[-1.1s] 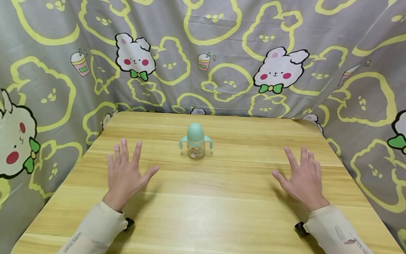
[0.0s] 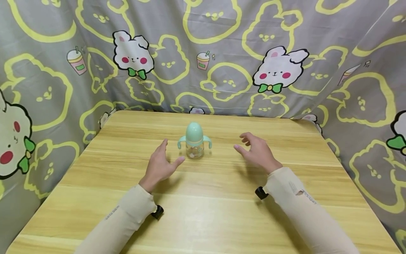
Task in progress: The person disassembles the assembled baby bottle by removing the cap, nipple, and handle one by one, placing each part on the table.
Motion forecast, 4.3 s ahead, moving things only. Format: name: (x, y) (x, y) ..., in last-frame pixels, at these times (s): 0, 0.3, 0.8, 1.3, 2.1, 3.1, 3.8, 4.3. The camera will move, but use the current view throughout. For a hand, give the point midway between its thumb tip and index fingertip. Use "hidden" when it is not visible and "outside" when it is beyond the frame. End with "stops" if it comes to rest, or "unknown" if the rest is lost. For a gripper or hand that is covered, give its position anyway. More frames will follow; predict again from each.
clear baby bottle with mint green handles: (195, 149) (195, 149) (195, 149) (195, 149) (195, 148) (206, 147) (209, 148) (209, 147)
mint green dome cap: (194, 131) (194, 131) (194, 131) (195, 132) (198, 131) (220, 132) (224, 134) (225, 135)
left hand: (174, 148) (183, 148) (192, 147) (197, 147) (198, 144) (211, 144) (215, 147) (216, 146)
right hand: (238, 142) (226, 137) (206, 131) (195, 127) (194, 128) (218, 129) (221, 131) (221, 132)

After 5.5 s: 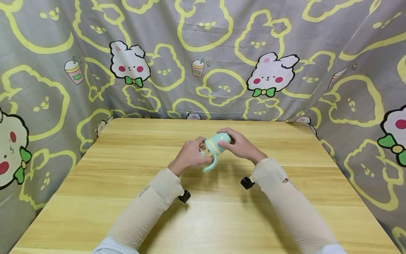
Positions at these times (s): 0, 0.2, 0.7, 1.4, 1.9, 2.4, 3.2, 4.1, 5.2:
clear baby bottle with mint green handles: (204, 151) (205, 152) (204, 152) (205, 151) (204, 150) (203, 150) (202, 152) (196, 150) (197, 150)
mint green dome cap: (221, 140) (221, 141) (222, 142) (221, 143) (222, 143) (221, 143) (221, 142) (236, 133) (244, 135)
clear nipple with yellow collar: (213, 146) (213, 146) (213, 146) (214, 147) (213, 146) (213, 147) (211, 146) (206, 141) (207, 139)
left hand: (211, 151) (211, 152) (210, 151) (210, 152) (211, 152) (210, 151) (210, 151) (201, 149) (203, 148)
right hand: (217, 138) (218, 138) (216, 139) (218, 136) (215, 141) (216, 138) (215, 139) (230, 130) (243, 130)

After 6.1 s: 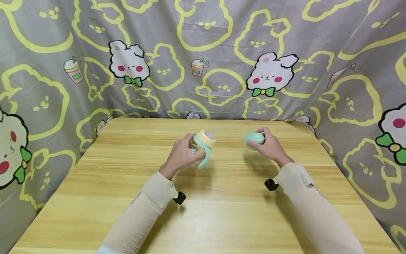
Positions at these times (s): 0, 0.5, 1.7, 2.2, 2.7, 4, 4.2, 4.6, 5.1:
mint green dome cap: (254, 140) (264, 143) (274, 155) stops
clear nipple with yellow collar: (207, 137) (206, 136) (206, 138) (205, 137) (206, 138) (207, 141) (208, 142) (210, 142) (214, 142)
right hand: (254, 137) (262, 140) (274, 152) (274, 154) (274, 155) (278, 145) (276, 141) (259, 136) (237, 135)

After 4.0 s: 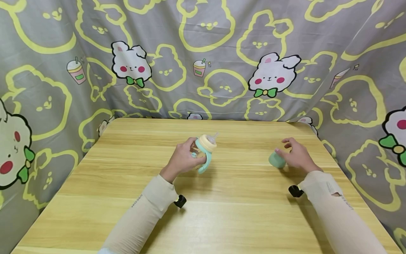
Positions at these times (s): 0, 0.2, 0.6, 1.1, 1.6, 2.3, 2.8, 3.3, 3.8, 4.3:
clear baby bottle with mint green handles: (199, 153) (200, 153) (201, 153) (204, 152) (207, 151) stops
clear nipple with yellow collar: (209, 142) (209, 142) (212, 143) (215, 143) (218, 142) (221, 141) stops
left hand: (204, 150) (204, 151) (207, 150) (210, 151) (213, 149) stops
right hand: (280, 145) (278, 141) (261, 137) (239, 136) (225, 132) (216, 137) stops

